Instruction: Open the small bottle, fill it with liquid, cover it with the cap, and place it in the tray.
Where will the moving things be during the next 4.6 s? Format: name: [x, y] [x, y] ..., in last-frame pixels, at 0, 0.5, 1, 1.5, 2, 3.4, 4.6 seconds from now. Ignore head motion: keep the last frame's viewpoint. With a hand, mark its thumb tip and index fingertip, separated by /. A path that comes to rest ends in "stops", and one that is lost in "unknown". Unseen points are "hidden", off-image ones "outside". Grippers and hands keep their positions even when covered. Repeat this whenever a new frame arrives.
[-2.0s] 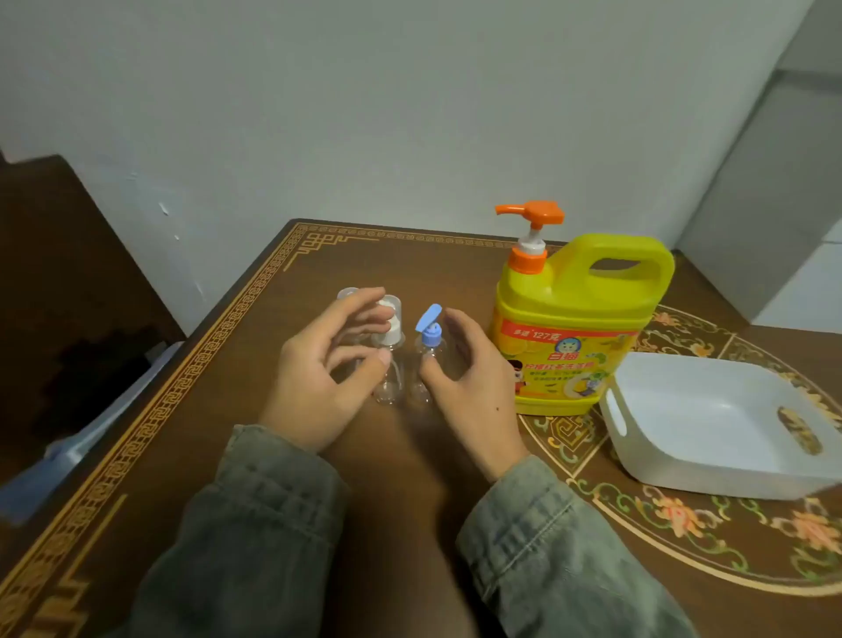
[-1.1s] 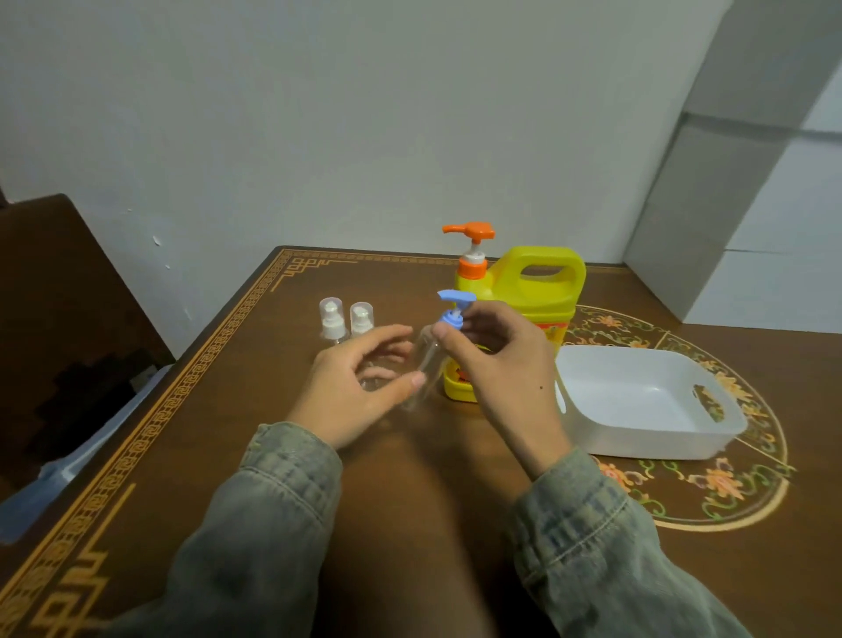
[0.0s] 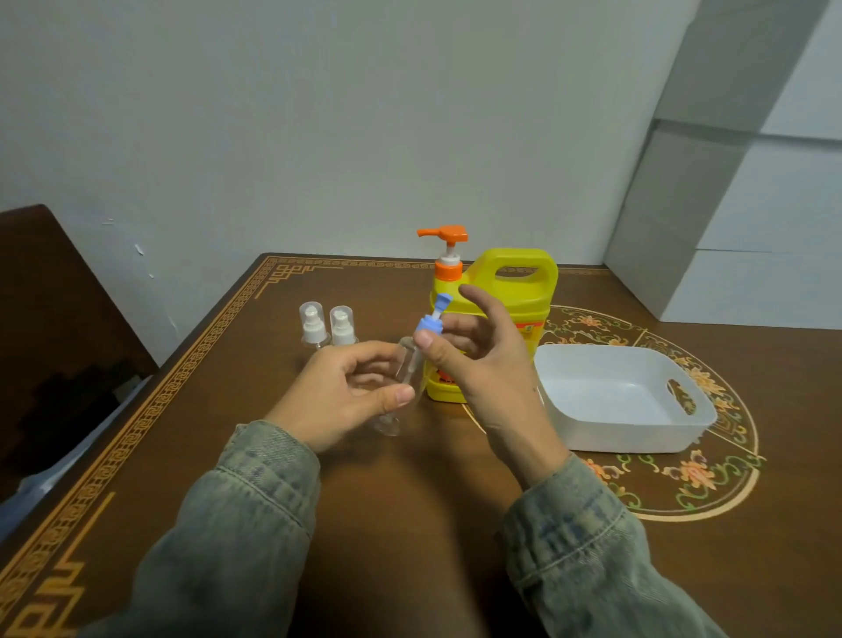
small clear plastic bottle: [399, 385] [403, 390] [407, 379] [388, 359] [400, 379] [397, 302] [393, 257]
blue pump cap with tube: [432, 322] [442, 323] [484, 283] [514, 277] [451, 403] [450, 442] [450, 442]
left hand: [417, 392]/[412, 357] [419, 396]/[422, 358] [410, 394]/[411, 356] [392, 376]/[391, 335] [401, 400]/[402, 359] [407, 307]/[394, 281] [409, 269]/[399, 234]
right hand: [418, 336]/[458, 284] [428, 331]/[438, 315] [482, 292]/[499, 271] [517, 279]/[527, 269] [437, 402]/[456, 410] [462, 271]/[455, 264] [453, 251]/[446, 241]

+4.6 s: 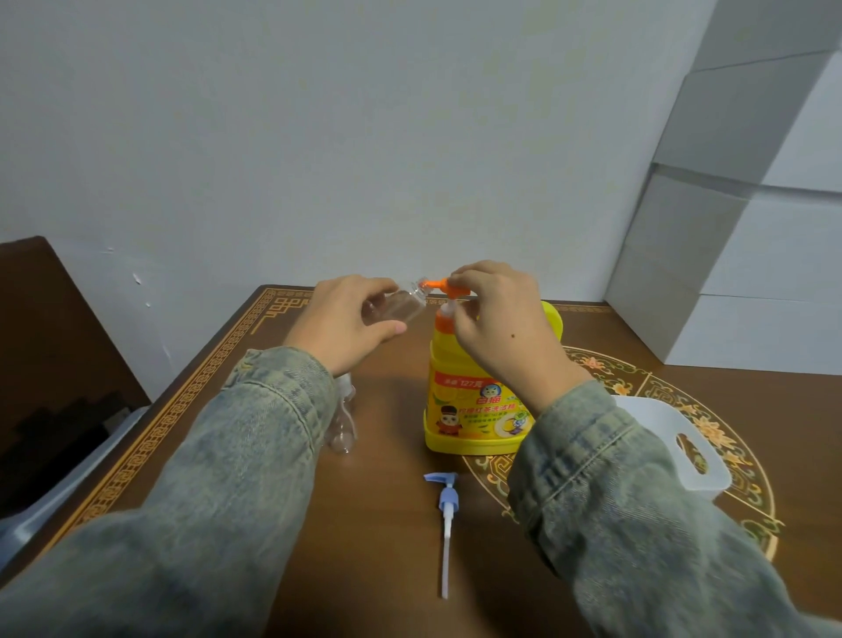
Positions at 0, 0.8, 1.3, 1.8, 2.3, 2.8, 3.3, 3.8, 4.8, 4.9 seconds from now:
right hand: [454, 305]/[447, 294] [448, 299]/[445, 289] [469, 300]/[447, 306] [456, 295]/[446, 290] [458, 314]/[448, 305] [461, 317]/[452, 308] [454, 307]/[451, 293] [457, 304]/[453, 292] [452, 270]/[459, 292] [452, 275]/[459, 296]

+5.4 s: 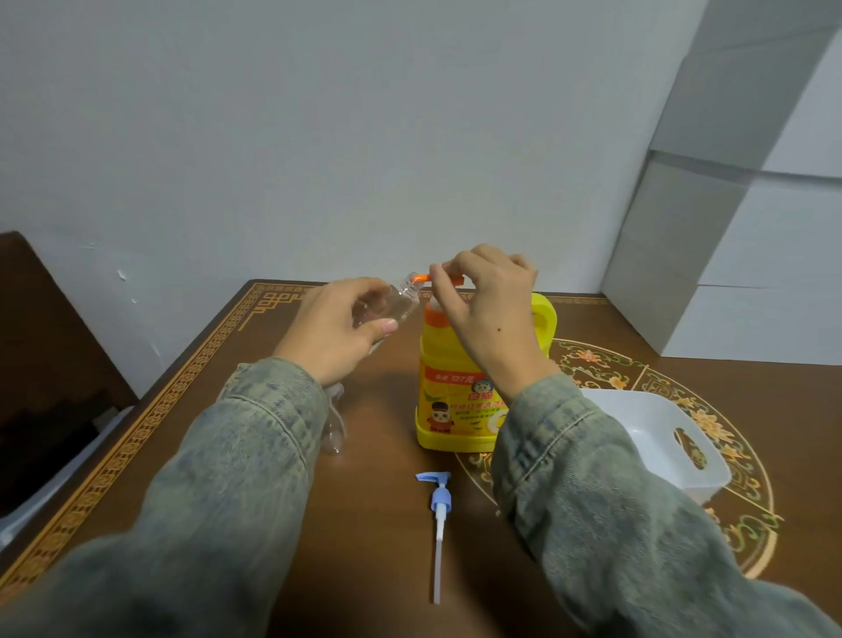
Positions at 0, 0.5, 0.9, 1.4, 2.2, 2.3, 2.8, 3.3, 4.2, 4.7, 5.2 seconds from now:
small clear plastic bottle: [388, 309] [389, 326] [387, 316] [386, 315] [387, 311] [388, 312] [388, 327] [390, 318] [387, 323] [386, 312] [387, 329]
left hand: [395, 321]/[392, 292] [393, 337]/[390, 302] [393, 324]/[393, 296] [393, 324]/[392, 297] [393, 318]/[392, 290] [394, 320]/[393, 293] [392, 339]/[392, 305] [395, 328]/[396, 298] [392, 331]/[392, 301] [393, 319]/[391, 290] [392, 339]/[389, 303]
right hand: [438, 264]/[449, 286] [436, 275]/[446, 299] [439, 266]/[449, 292] [438, 263]/[450, 288] [439, 258]/[448, 284] [439, 259]/[448, 286] [435, 277]/[447, 300] [439, 262]/[449, 287] [440, 272]/[450, 295] [441, 259]/[451, 283] [436, 282]/[448, 304]

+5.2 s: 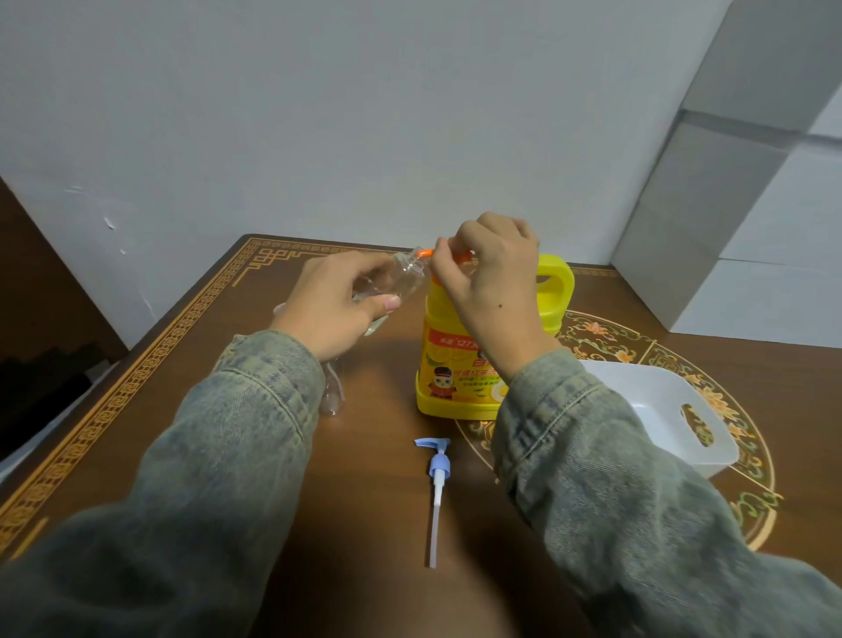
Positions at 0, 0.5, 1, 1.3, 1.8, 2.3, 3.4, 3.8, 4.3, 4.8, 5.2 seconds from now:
left hand: [396, 298]/[394, 259] [400, 281]/[400, 252] [398, 291]/[397, 257] [399, 278]/[396, 242] [396, 278]/[395, 240] [390, 291]/[395, 250] [396, 275]/[398, 236] [390, 292]/[395, 251] [395, 278]/[397, 241] [398, 275]/[399, 240] [395, 296]/[394, 253]
right hand: [447, 238]/[459, 262] [455, 214]/[464, 242] [451, 223]/[461, 248] [454, 213]/[464, 241] [453, 218]/[463, 242] [447, 239]/[455, 259] [454, 216]/[464, 242] [448, 234]/[459, 258] [454, 219]/[464, 245] [455, 210]/[464, 239] [451, 233]/[461, 258]

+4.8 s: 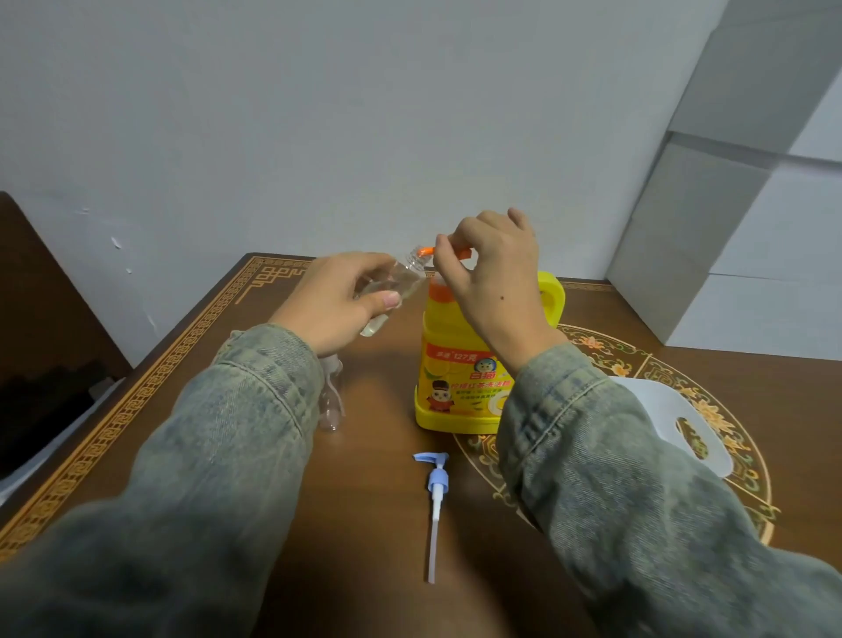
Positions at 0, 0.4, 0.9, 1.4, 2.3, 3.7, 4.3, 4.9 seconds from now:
small clear plastic bottle: [391, 291] [389, 308] [394, 297] [394, 301] [402, 307] [370, 433] [377, 421] [414, 427]
blue pump cap with tube: [438, 483] [438, 483] [438, 483] [438, 483] [438, 483] [438, 486] [486, 321] [491, 289]
left hand: [395, 294]/[397, 260] [393, 314]/[392, 273] [395, 301]/[396, 269] [400, 304]/[404, 275] [404, 311]/[413, 280] [376, 446]/[368, 405] [382, 432]/[380, 388] [420, 440]/[421, 389]
right hand: [450, 232]/[459, 259] [446, 254]/[456, 277] [448, 234]/[458, 260] [448, 236]/[458, 260] [445, 234]/[452, 257] [421, 456]/[455, 451] [480, 277]/[493, 289] [498, 253]/[502, 254]

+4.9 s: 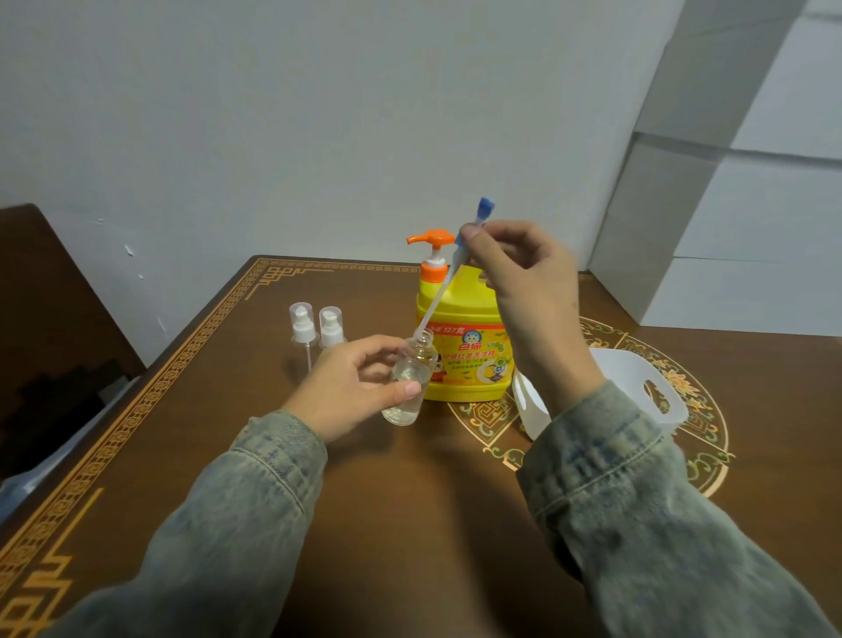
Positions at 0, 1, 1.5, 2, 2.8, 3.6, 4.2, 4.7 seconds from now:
small clear plastic bottle: [410, 379] [416, 365] [418, 371] [422, 373] [424, 375] [423, 379] [429, 382] [495, 364]
blue pump cap with tube: [463, 247] [429, 309] [428, 314] [435, 314] [435, 319] [435, 320] [440, 323] [504, 306]
left hand: [416, 389]/[416, 349] [420, 371]/[420, 334] [423, 377]/[422, 339] [428, 377]/[427, 339] [427, 376]/[431, 340] [426, 384]/[431, 343] [432, 390]/[434, 351] [443, 362]/[447, 335]
right hand: [471, 226]/[475, 228] [425, 312]/[432, 306] [430, 317]/[424, 311] [422, 314]/[432, 310] [438, 317]/[426, 319] [436, 318]/[425, 322] [440, 321]/[430, 327] [500, 307]/[489, 306]

